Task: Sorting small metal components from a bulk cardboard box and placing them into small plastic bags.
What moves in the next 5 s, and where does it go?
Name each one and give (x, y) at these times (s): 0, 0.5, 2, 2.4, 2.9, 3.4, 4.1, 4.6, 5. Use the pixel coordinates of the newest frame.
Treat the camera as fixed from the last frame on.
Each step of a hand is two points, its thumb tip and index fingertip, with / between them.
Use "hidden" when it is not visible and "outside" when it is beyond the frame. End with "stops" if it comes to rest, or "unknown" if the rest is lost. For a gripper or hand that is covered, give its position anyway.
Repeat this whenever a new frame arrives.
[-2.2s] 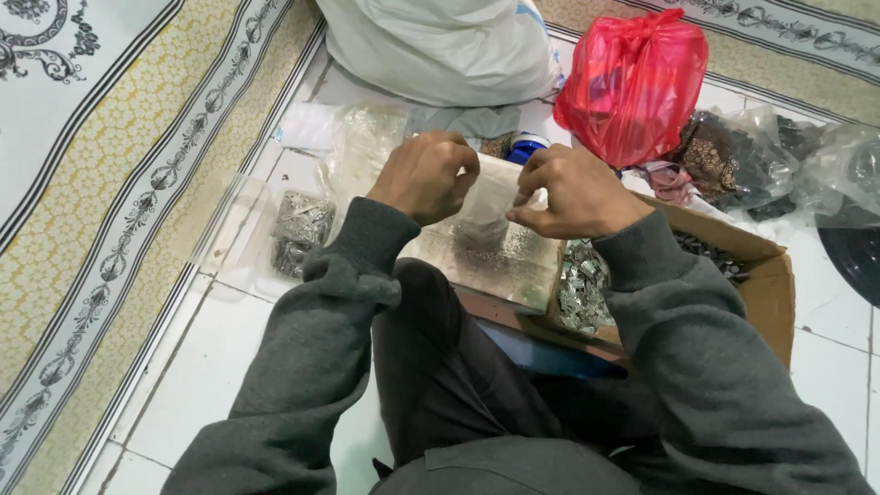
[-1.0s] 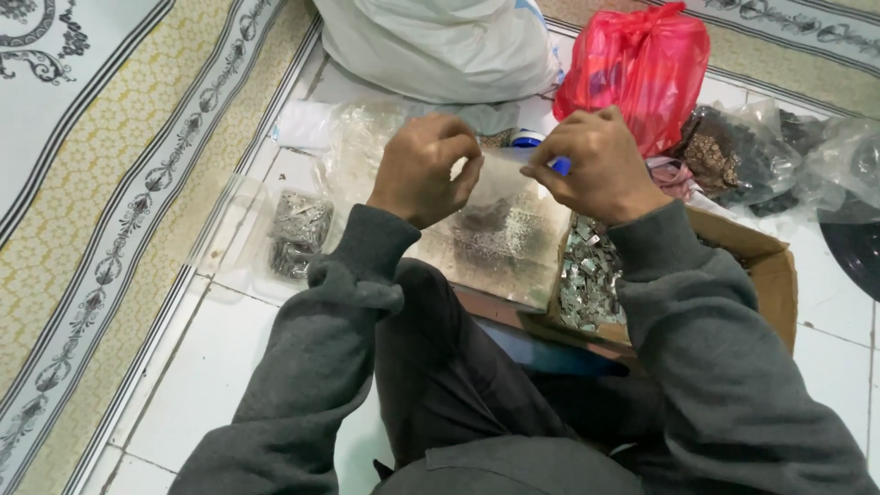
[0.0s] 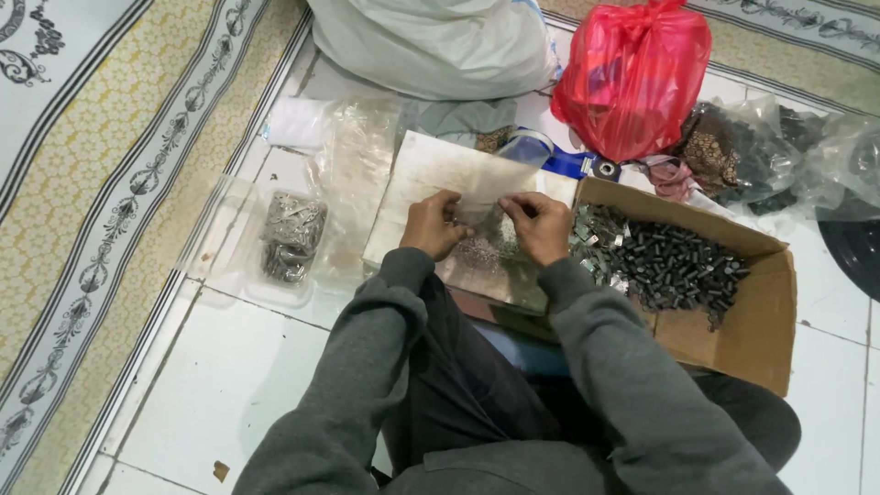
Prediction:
small clear plastic bag of metal pieces: (480, 209) (484, 205) (506, 232) (508, 236) (508, 235) (504, 231) (505, 224) (493, 214) (489, 215)
left hand: (469, 233)/(459, 198) (469, 200)/(464, 195) (494, 256)/(489, 267) (487, 260)/(488, 273) (491, 245)/(487, 255) (485, 259)/(483, 263) (512, 275)/(514, 257) (516, 281)/(510, 265) (514, 288)/(513, 259)
right hand: (501, 200)/(507, 197) (500, 193)/(505, 184) (531, 252)/(536, 247) (534, 270)/(529, 262) (535, 246)/(556, 222) (521, 287)/(513, 263) (522, 277)/(511, 259) (492, 226)/(495, 190) (490, 228)/(490, 190)

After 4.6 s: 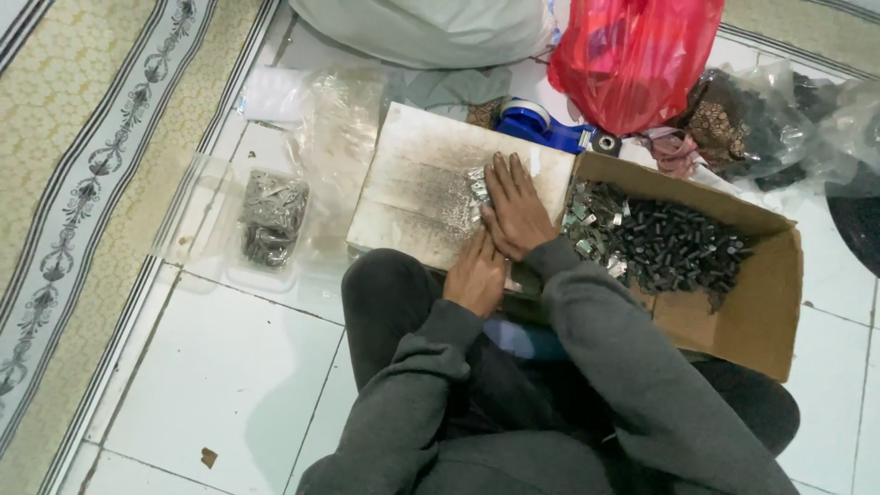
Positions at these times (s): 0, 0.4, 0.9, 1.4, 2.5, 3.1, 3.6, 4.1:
small clear plastic bag of metal pieces: (483, 193) (474, 190) (473, 192) (492, 196) (504, 201) (504, 206) (504, 191) (495, 158)
left hand: (506, 263)/(500, 247) (504, 271)/(503, 241) (504, 266)/(504, 239) (500, 261)/(500, 256) (497, 245)/(482, 222) (482, 210)/(476, 218) (491, 204)/(462, 164) (480, 166)/(489, 154)
right hand: (481, 206)/(484, 167) (479, 208)/(479, 167) (481, 209)/(486, 164) (517, 263)/(513, 254) (529, 223)/(538, 225) (531, 221)/(537, 222) (521, 216)/(518, 186) (524, 179)/(520, 167)

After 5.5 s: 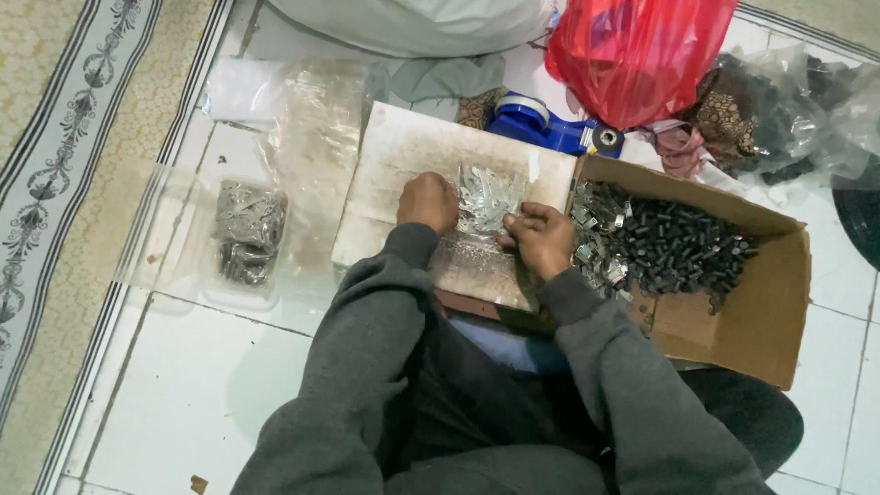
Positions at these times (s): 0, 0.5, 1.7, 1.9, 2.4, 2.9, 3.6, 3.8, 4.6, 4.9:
strip of clear adhesive tape: hidden hidden (564, 123) (585, 123) (594, 145) (585, 147) (600, 138) (597, 148) (554, 217) (553, 230)
left hand: (444, 187)/(448, 199) (478, 207)/(450, 202) (533, 124)/(545, 110) (541, 129)/(552, 116) (575, 144)/(579, 139) (575, 148)/(579, 142) (586, 144)/(584, 112) (601, 148)/(591, 145) (559, 224)/(547, 221) (558, 242)/(551, 243)
right hand: (505, 217)/(525, 208) (499, 225)/(507, 211) (569, 132)/(573, 133) (589, 134)/(592, 137) (597, 147)/(603, 154) (585, 148)/(590, 152) (614, 149)/(613, 136) (600, 178)/(598, 160) (530, 251)/(535, 211) (533, 257)/(544, 215)

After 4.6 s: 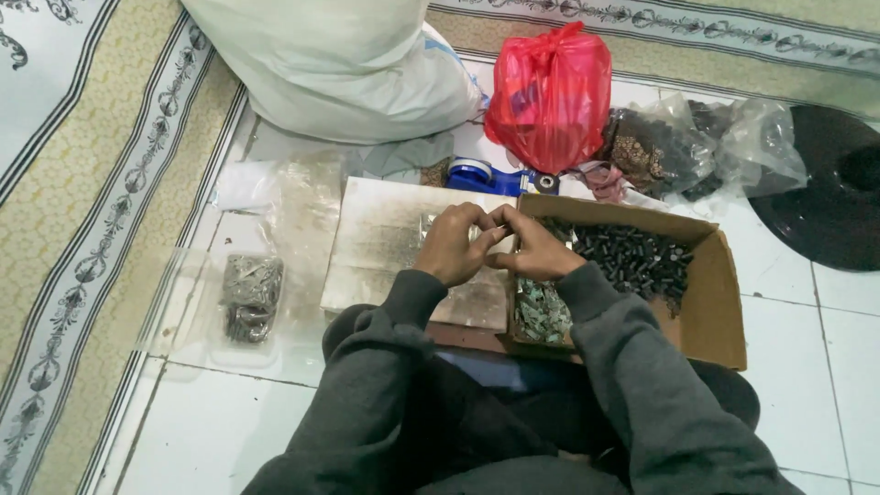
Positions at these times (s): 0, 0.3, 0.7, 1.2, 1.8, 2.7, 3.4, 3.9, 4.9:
small clear plastic bag of metal pieces: (432, 230) (432, 230) (432, 230) (432, 230) (452, 244) (461, 260) stops
strip of clear adhesive tape: (495, 231) (494, 239) (495, 240) (479, 251) hidden hidden hidden hidden hidden
left hand: (497, 234)/(488, 233) (498, 247)/(492, 248) (496, 236)/(491, 240) (469, 243)/(461, 244) (443, 239)/(419, 198) (443, 265)/(449, 263) (439, 263)/(428, 265) (435, 257)/(431, 258) (434, 251)/(427, 254)
right hand: (483, 263)/(483, 231) (485, 265)/(487, 231) (514, 279)/(486, 231) (489, 259)/(490, 261) (464, 235)/(488, 191) (477, 278)/(473, 241) (473, 266)/(511, 233) (480, 256)/(510, 231) (480, 247)/(511, 227)

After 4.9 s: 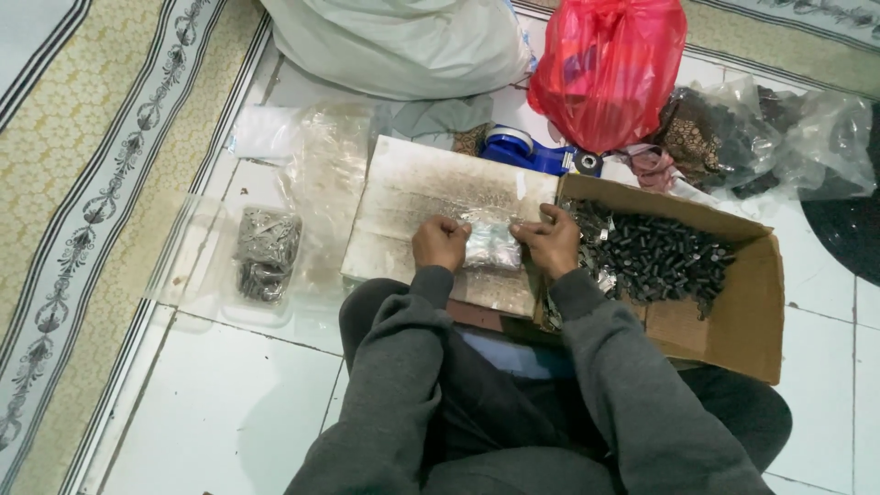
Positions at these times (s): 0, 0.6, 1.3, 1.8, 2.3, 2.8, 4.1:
left hand: (463, 226)/(455, 228) (474, 225)/(471, 223) (490, 239)/(483, 233) (490, 239)/(486, 233) (489, 242)/(482, 224) (487, 243)/(488, 213) (479, 238)/(488, 229)
right hand: (514, 227)/(547, 207) (509, 229)/(543, 206) (519, 193)/(523, 186) (499, 223)/(500, 230) (500, 227)/(499, 235) (501, 232)/(499, 232) (532, 204)/(490, 209)

